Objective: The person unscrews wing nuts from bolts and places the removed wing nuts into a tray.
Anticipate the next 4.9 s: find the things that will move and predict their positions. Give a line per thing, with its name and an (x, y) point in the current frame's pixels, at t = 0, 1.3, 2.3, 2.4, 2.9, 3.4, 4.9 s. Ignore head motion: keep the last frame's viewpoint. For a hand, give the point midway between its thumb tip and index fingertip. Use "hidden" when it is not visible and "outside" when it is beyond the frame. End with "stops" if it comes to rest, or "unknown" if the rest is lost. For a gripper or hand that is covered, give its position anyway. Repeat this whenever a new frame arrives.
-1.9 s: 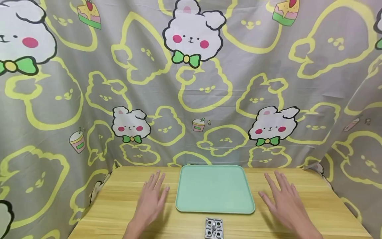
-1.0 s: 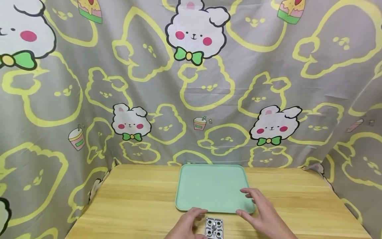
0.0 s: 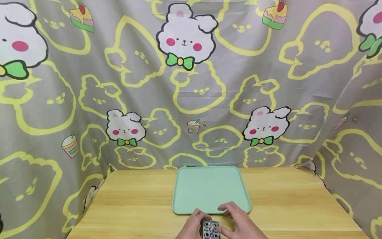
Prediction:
square metal plate with bolt: (211, 230) (213, 213) (212, 196) (212, 195) (213, 194) (212, 197) (209, 196)
metal wing nut: (213, 229) (218, 214) hidden hidden hidden hidden (215, 197)
left hand: (213, 230) (217, 215) (215, 202) (215, 200) (216, 199) (216, 202) (212, 199)
right hand: (216, 219) (219, 211) (214, 198) (214, 197) (216, 198) (215, 200) (212, 200)

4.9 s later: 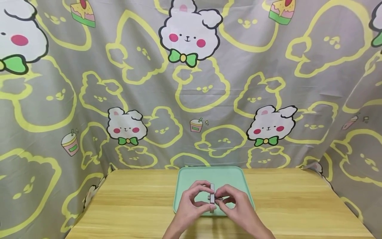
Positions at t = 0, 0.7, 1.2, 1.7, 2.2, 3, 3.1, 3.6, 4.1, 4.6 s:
right hand: (215, 202) (214, 205) (215, 203) (216, 195) (216, 198) (214, 206) (213, 205) (219, 192) (217, 197) (216, 201)

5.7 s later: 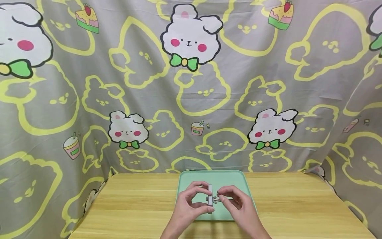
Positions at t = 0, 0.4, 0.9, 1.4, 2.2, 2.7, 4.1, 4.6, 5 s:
left hand: (214, 203) (218, 208) (220, 208) (217, 206) (213, 203) (217, 206) (215, 205) (214, 204) (217, 206)
right hand: (219, 196) (218, 198) (218, 202) (216, 204) (214, 210) (219, 196) (215, 208) (216, 206) (219, 198)

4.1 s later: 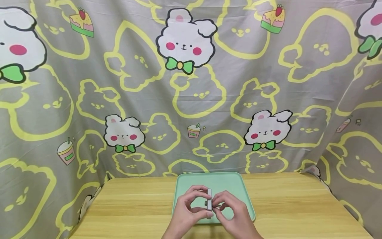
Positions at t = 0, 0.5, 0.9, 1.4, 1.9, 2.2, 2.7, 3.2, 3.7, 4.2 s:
right hand: (212, 211) (213, 208) (216, 200) (214, 204) (213, 208) (212, 212) (216, 204) (215, 202) (213, 206) (213, 207)

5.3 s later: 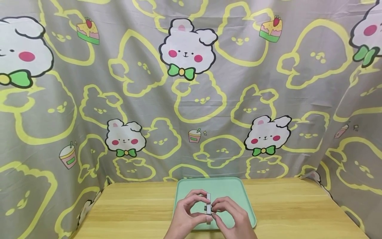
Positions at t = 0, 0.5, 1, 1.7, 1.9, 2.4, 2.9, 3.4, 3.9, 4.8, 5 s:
right hand: (212, 215) (218, 204) (216, 208) (215, 211) (215, 212) (213, 215) (213, 219) (211, 213) (215, 206) (215, 212) (214, 213)

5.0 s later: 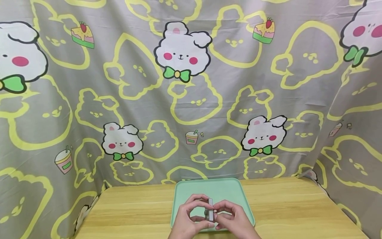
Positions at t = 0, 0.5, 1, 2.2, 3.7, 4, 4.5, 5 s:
square metal plate with bolt: (211, 212) (209, 211) (207, 212) (212, 213) (207, 211) (206, 211) (203, 208) (210, 212)
left hand: (215, 215) (213, 215) (211, 214) (216, 218) (210, 212) (210, 211) (208, 210) (213, 217)

